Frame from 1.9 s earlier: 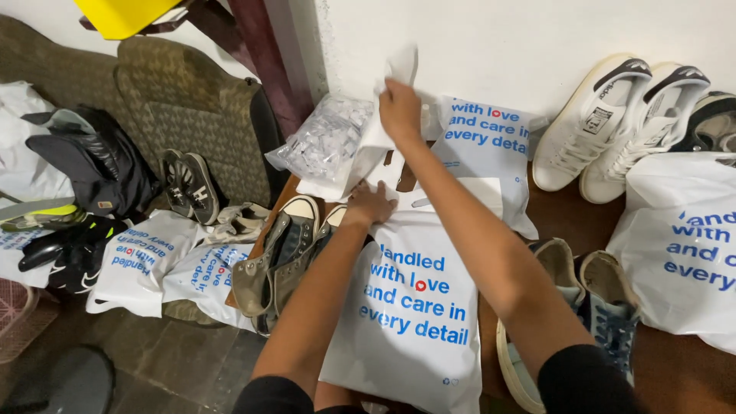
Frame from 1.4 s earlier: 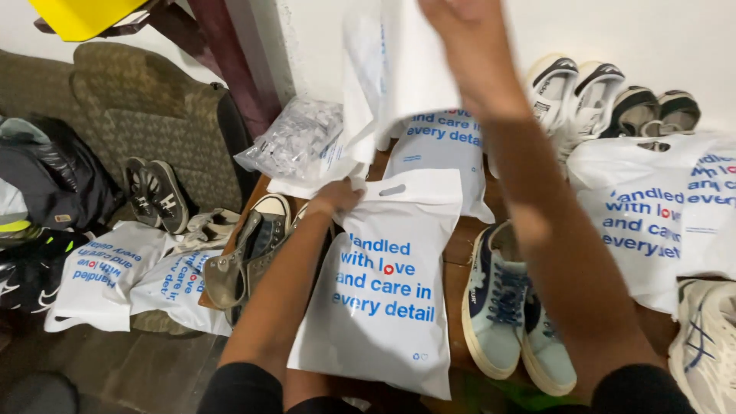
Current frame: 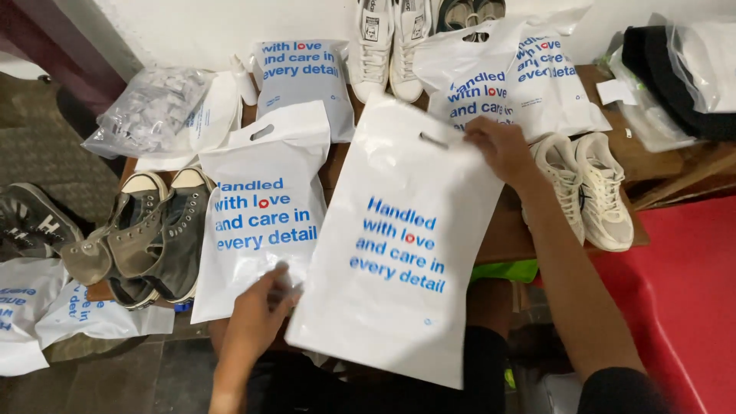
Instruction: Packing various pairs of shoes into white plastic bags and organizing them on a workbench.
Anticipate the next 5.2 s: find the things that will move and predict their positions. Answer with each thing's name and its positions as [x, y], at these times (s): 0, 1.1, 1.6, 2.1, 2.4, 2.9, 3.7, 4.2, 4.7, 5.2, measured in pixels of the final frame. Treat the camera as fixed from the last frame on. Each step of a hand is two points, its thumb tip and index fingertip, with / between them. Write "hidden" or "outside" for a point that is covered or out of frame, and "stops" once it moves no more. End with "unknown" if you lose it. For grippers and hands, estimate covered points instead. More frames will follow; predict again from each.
white plastic bag with blue lettering: [399, 241] [415, 335] [408, 324] [405, 311] [399, 308] [396, 294] [394, 271] [397, 266] [401, 258] [404, 258]
left hand: [296, 294]/[285, 269] [369, 343]/[359, 333] [369, 301]/[369, 280] [357, 298]/[359, 283] [353, 286]/[356, 277] [350, 249]/[351, 241] [347, 231]/[346, 220] [338, 206]/[342, 202] [341, 192]/[347, 192] [338, 192]/[345, 195]
right hand: [473, 135]/[466, 134] [478, 327]/[486, 319] [455, 295]/[448, 287] [462, 287]/[458, 274] [458, 280]/[455, 271] [458, 245]/[449, 236] [457, 228]/[457, 223] [458, 208]/[455, 209] [459, 195]/[457, 196] [452, 191]/[451, 193]

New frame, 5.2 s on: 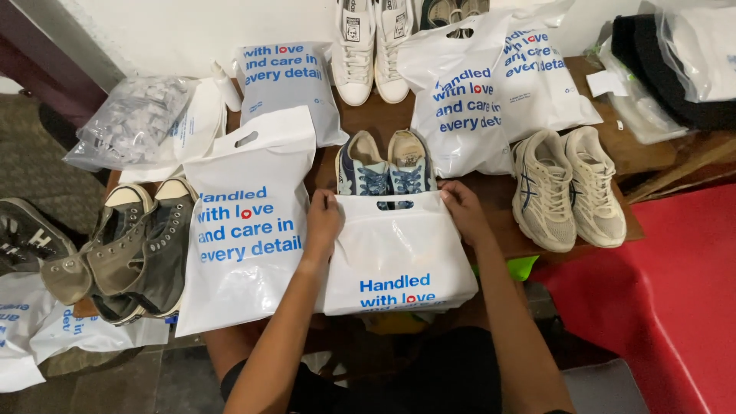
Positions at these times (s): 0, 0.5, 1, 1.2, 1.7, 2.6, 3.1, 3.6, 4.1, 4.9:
white plastic bag with blue lettering: [397, 260] [398, 263] [399, 265] [401, 271] [400, 277] [388, 276] [401, 272] [399, 262] [400, 265] [392, 273]
pair of light blue and navy sneakers: [385, 173] [385, 173] [385, 173] [385, 173] [399, 188] [380, 191] [383, 179] [387, 160] [380, 169] [392, 175]
left hand: [327, 196]/[335, 198] [329, 201]/[337, 202] [334, 203]/[342, 202] [329, 199]/[340, 199] [363, 182]/[345, 196] [354, 224]/[346, 233] [350, 202]/[356, 213] [352, 206]/[355, 188] [345, 167]/[341, 158] [337, 197]/[335, 187]
right hand: [443, 191]/[442, 193] [445, 193]/[442, 193] [450, 193]/[446, 196] [447, 197]/[447, 200] [420, 182]/[430, 184] [382, 180]/[392, 186] [393, 171]/[404, 172] [397, 148]/[411, 156] [387, 168]/[406, 171] [440, 204]/[439, 187]

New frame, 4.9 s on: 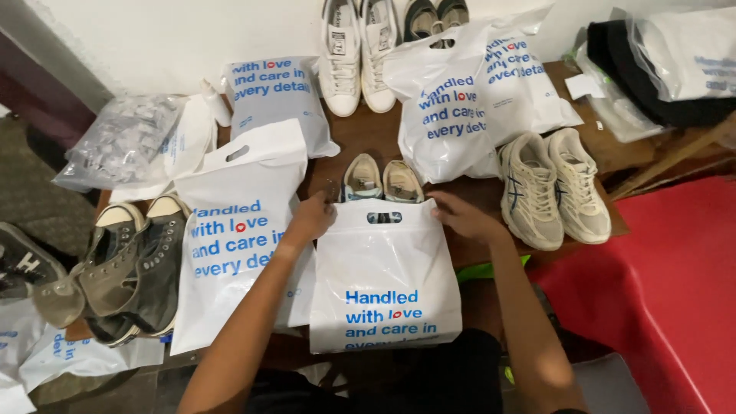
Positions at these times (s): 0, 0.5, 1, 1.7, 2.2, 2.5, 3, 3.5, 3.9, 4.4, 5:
white plastic bag with blue lettering: [386, 279] [384, 276] [385, 274] [390, 281] [393, 255] [395, 251] [391, 241] [390, 234] [400, 217] [396, 230] [384, 219]
pair of light blue and navy sneakers: [383, 184] [383, 184] [383, 184] [383, 181] [393, 166] [386, 160] hidden hidden hidden hidden hidden
left hand: [330, 207]/[327, 197] [329, 202]/[334, 198] [328, 199]/[324, 198] [320, 204]/[328, 203] [319, 182]/[329, 184] [313, 161]/[324, 166] [312, 123]/[317, 125] [331, 145]/[323, 148] [339, 154]/[348, 152] [309, 150]/[304, 151] [300, 151]/[308, 153]
right hand: [431, 210]/[429, 193] [437, 225]/[421, 214] [433, 219]/[428, 214] [441, 203]/[442, 198] [452, 171]/[453, 166] [462, 147]/[462, 144] [446, 128]/[450, 122] [434, 135]/[436, 127] [470, 144]/[464, 141] [439, 127]/[439, 131] [413, 118]/[413, 103]

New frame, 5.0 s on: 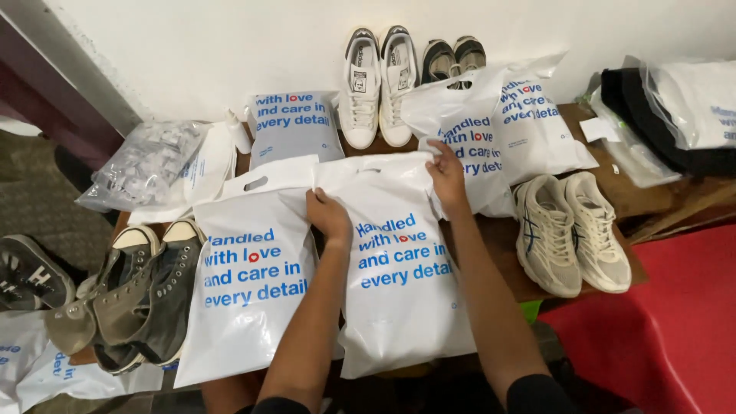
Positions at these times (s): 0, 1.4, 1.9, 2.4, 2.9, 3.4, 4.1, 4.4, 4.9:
left hand: [315, 191]/[323, 192] [319, 199]/[311, 199] [321, 208]/[312, 205] [319, 208]/[311, 208] [316, 205]/[306, 209] [313, 201]/[301, 205] [312, 199]/[304, 201] [314, 197]/[307, 201] [320, 197]/[312, 198]
right hand: [430, 161]/[430, 146] [337, 189]/[330, 178] [329, 205]/[322, 189] [317, 213]/[312, 193] [353, 193]/[346, 173] [419, 179]/[428, 176] [432, 182]/[440, 180] [360, 178]/[359, 138] [321, 203]/[319, 188]

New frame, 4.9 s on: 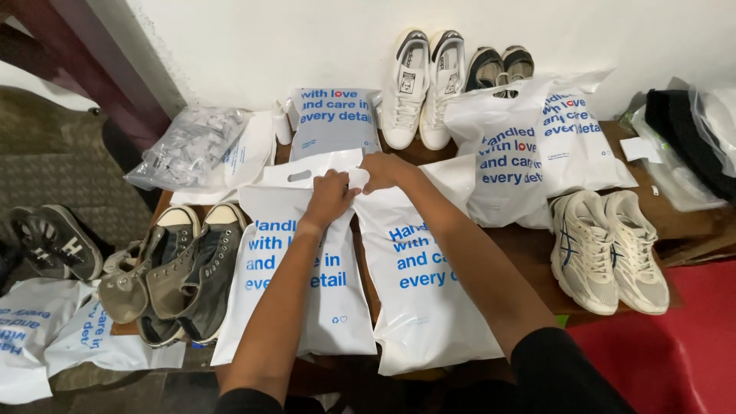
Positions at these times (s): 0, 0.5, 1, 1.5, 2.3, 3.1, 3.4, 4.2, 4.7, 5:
white plastic bag with blue lettering: [431, 265] [428, 271] [424, 269] [422, 246] [421, 243] [417, 177] [422, 179] [417, 178] stops
pair of cream running shoes: [607, 251] [607, 251] [607, 251] [607, 251] [607, 251] [607, 251] [607, 251] [593, 266] [519, 301] [524, 301]
left hand: [358, 189]/[350, 190] [356, 187]/[347, 187] [353, 184]/[344, 188] [357, 170]/[349, 159] [407, 150]/[410, 150] [424, 162]/[431, 127] [428, 253]/[422, 221] [426, 251]/[420, 219] [420, 252]/[412, 225] [398, 170]/[371, 151]
right hand: [360, 195]/[357, 181] [413, 190]/[416, 177] [469, 182]/[467, 176] [480, 216]/[493, 210] [409, 327]/[430, 292] [395, 247]/[408, 221] [553, 216]/[568, 206] [603, 230]/[618, 229] [519, 261]/[533, 257] [510, 260]/[527, 253]

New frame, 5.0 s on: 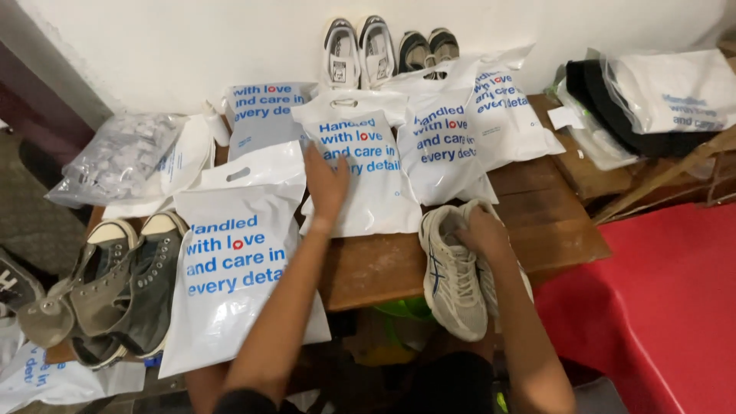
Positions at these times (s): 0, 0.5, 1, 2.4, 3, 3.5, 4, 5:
white plastic bag with blue lettering: [360, 164] [358, 171] [361, 165] [365, 155] [563, 151] [540, 181] [547, 188] [547, 188]
pair of cream running shoes: [471, 268] [475, 264] [482, 252] [498, 240] [498, 240] [498, 240] [498, 240] [398, 240]
left hand: [341, 157]/[313, 141] [354, 128]/[335, 111] [347, 169]/[322, 147] [371, 160]/[326, 171] [590, 187]/[517, 185] [551, 214]/[499, 203] [536, 252]/[506, 206] [395, 217]/[415, 203]
right hand: [457, 231]/[473, 223] [454, 232]/[468, 223] [457, 221]/[475, 214] [376, 167]/[410, 141] [600, 168]/[614, 146] [563, 197]/[572, 185] [589, 198]/[598, 189] [407, 269]/[426, 273]

